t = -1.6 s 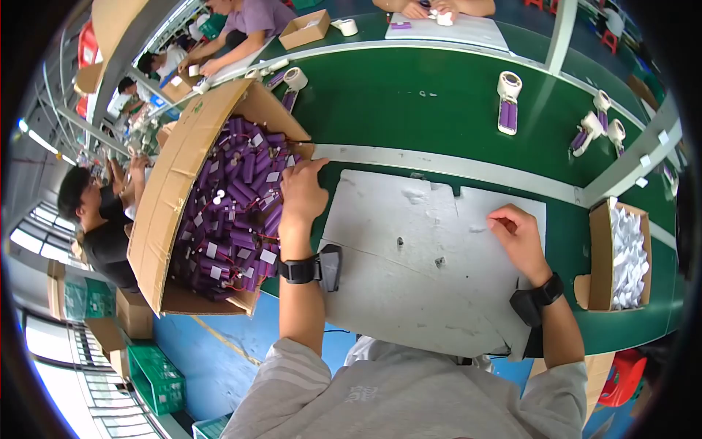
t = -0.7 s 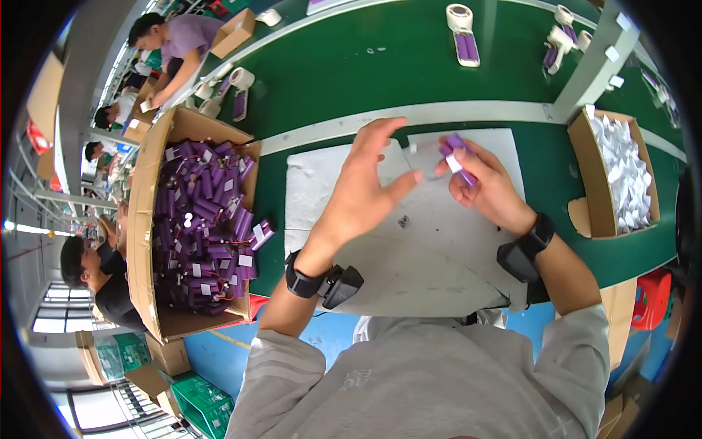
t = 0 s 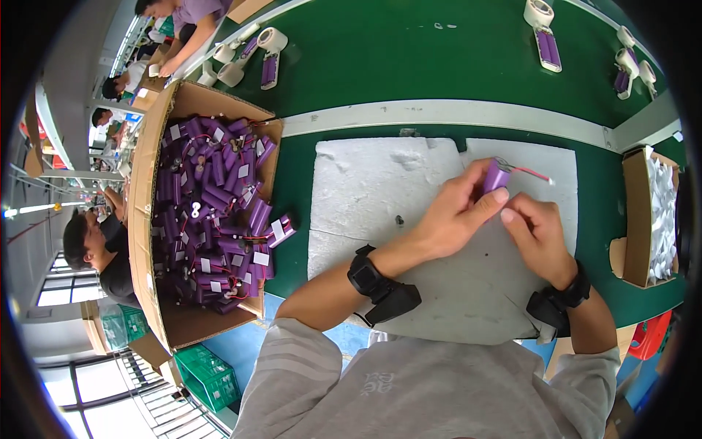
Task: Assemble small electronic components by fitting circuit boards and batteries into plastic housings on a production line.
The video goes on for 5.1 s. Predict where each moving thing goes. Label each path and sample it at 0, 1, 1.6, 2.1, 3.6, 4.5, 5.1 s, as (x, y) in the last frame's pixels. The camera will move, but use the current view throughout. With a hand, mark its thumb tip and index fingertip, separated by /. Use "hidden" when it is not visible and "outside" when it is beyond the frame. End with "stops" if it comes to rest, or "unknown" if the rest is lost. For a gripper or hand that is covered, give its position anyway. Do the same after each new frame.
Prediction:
purple battery pack with wires: (496, 179) (503, 194) (499, 187) (504, 189) (522, 195) (507, 193) (510, 197)
left hand: (498, 193)/(500, 168) (500, 193)/(508, 174) (505, 197)/(506, 168) (509, 203)/(509, 167) (515, 218)/(520, 170) (360, 77)/(379, 73) (282, 10)/(261, 14)
right hand: (506, 210)/(505, 210) (502, 220)/(501, 225) (500, 219)/(497, 215) (507, 220)/(507, 224) (505, 221)/(509, 170) (500, 221)/(503, 190) (500, 217)/(509, 191)

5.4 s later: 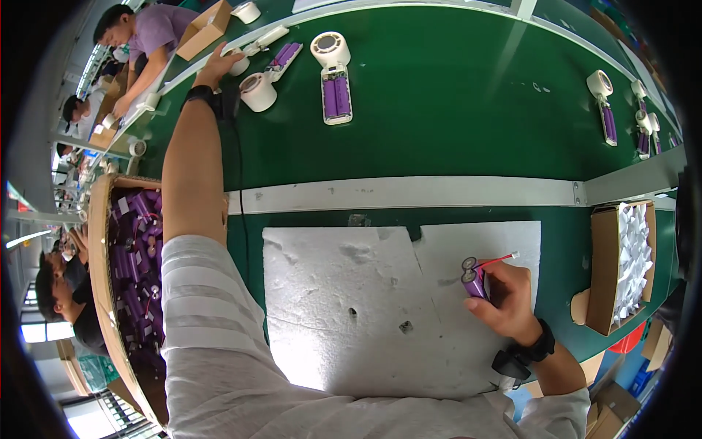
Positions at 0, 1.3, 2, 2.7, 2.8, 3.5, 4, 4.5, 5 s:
purple battery pack with wires: (475, 281) (475, 281) (471, 316) (464, 321) (469, 322) (492, 319) (484, 327) (486, 318) (485, 320)
white handheld fan housing with circuit board: (252, 49) (449, 256) (475, 246) (477, 245) (474, 247) (474, 249) stops
left hand: (244, 51)/(226, 42) (437, 317)/(441, 292) (432, 314)/(447, 296) (435, 312)/(448, 301) (432, 311)/(445, 301) (440, 317)/(443, 302) (441, 311)/(440, 308) (448, 314)/(443, 311) (429, 323)/(444, 302)
right hand: (461, 302)/(471, 273) (455, 286)/(470, 269) (456, 304)/(460, 301) (454, 310)/(455, 304) (445, 318)/(453, 306) (467, 320)/(477, 303) (458, 324)/(459, 314) (455, 308)/(456, 301) (456, 313)/(455, 308)

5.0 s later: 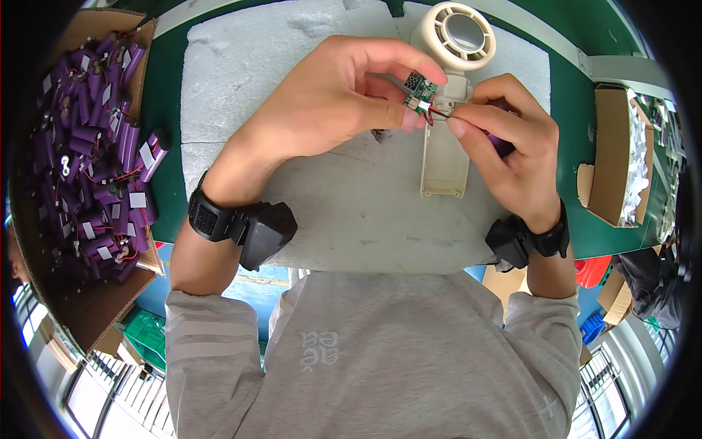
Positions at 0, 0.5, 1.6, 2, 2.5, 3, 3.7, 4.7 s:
purple battery pack with wires: (500, 136) (496, 135) (501, 139) (503, 137) (499, 124) (501, 120) stops
left hand: (422, 124)/(444, 93) (420, 123)/(435, 83) (425, 117)/(440, 73) (428, 118)/(446, 76) (423, 107)/(455, 79) (421, 106)/(445, 83) (443, 123)/(448, 67) (418, 117)/(416, 109)
right hand: (458, 123)/(456, 112) (454, 126)/(452, 114) (454, 124)/(459, 117) (455, 120)/(463, 114) (454, 108)/(464, 78) (457, 106)/(465, 72) (465, 99)/(470, 73) (469, 104)/(474, 90)

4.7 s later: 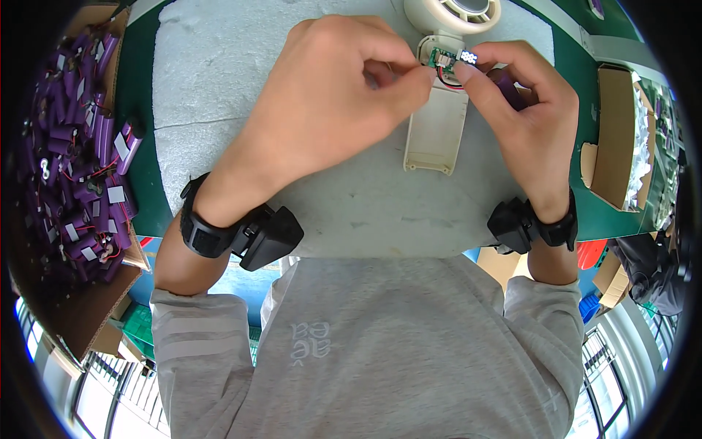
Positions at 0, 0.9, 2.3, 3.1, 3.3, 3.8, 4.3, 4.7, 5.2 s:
purple battery pack with wires: (506, 88) (508, 98) (484, 132) (474, 89) (469, 117) (387, 138) (412, 131) (410, 132) (418, 132)
white handheld fan housing with circuit board: (442, 75) (443, 79) (420, 56) (403, 57) (406, 61) (375, 61) (410, 65) (410, 66) (418, 70)
left hand: (412, 85)/(409, 77) (431, 74)/(450, 34) (399, 68)/(444, 47) (407, 87)/(438, 53) (402, 79)/(430, 46) (384, 73)/(413, 48) (408, 66)/(434, 47) (403, 70)/(433, 48) (395, 76)/(429, 55)
right hand: (468, 72)/(473, 57) (465, 79)/(466, 54) (485, 143)/(454, 83) (555, 144)/(469, 45) (528, 179)/(463, 48) (417, 173)/(417, 87) (423, 168)/(425, 92) (424, 169)/(425, 107) (428, 165)/(426, 110)

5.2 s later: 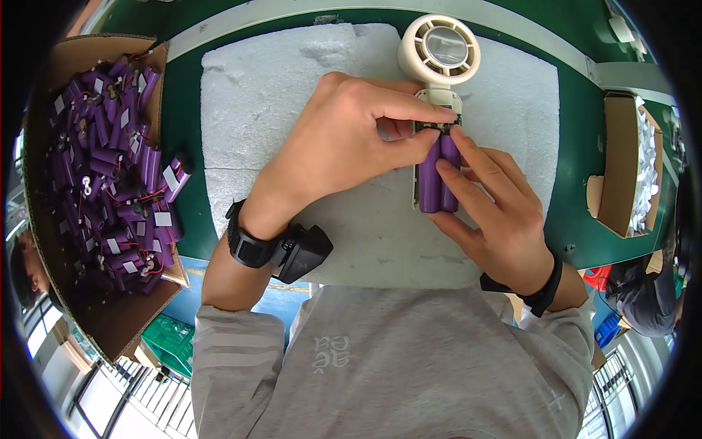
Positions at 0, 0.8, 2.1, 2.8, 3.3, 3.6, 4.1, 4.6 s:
purple battery pack with wires: (439, 171) (438, 171) (436, 169) (608, 38) stops
white handheld fan housing with circuit board: (439, 112) (439, 113) (441, 112) (605, 34) stops
purple battery pack with wires: (174, 179) (174, 179) (174, 179) (174, 179) (177, 173) (179, 169) (523, 223) (516, 165)
white handheld fan housing with circuit board: outside outside outside outside (434, 124) (451, 113) (451, 113) (460, 104)
left hand: (416, 134)/(445, 115) (418, 164)/(444, 118) (436, 149)/(458, 92) (396, 49)/(392, 17) (204, 116)/(215, 79) (178, 171)/(189, 138) (416, 147)/(446, 88) (440, 135)/(430, 108)
right hand: (444, 209)/(442, 165) (443, 208)/(456, 185) (443, 192)/(445, 127) outside (452, 181)/(460, 174) (461, 151)/(460, 155) (523, 114)/(494, 118) (511, 92)/(515, 85)

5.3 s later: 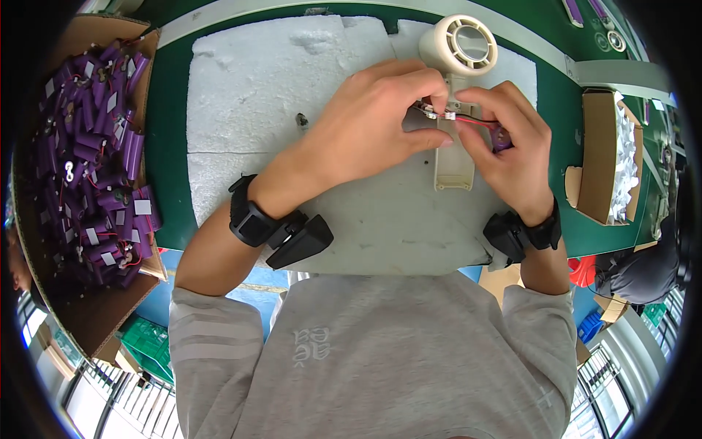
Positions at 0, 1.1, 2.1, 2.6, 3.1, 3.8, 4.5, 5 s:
purple battery pack with wires: (500, 137) (484, 138) (500, 141) (492, 149) (494, 152) (490, 139) stops
white handheld fan housing with circuit board: (456, 102) (453, 109) (453, 113) (443, 118) stops
left hand: (436, 136)/(433, 106) (425, 118)/(453, 107) (446, 136)/(458, 120) (466, 116)/(447, 116) (451, 117)/(443, 116) (425, 124)/(453, 95) (433, 125)/(456, 110) (440, 121)/(484, 100)
right hand: (460, 121)/(465, 110) (452, 128)/(451, 118) (462, 125)/(461, 112) (458, 127)/(458, 114) (460, 125)/(459, 116) (451, 125)/(451, 118) (456, 121)/(458, 120) (456, 121)/(458, 119)

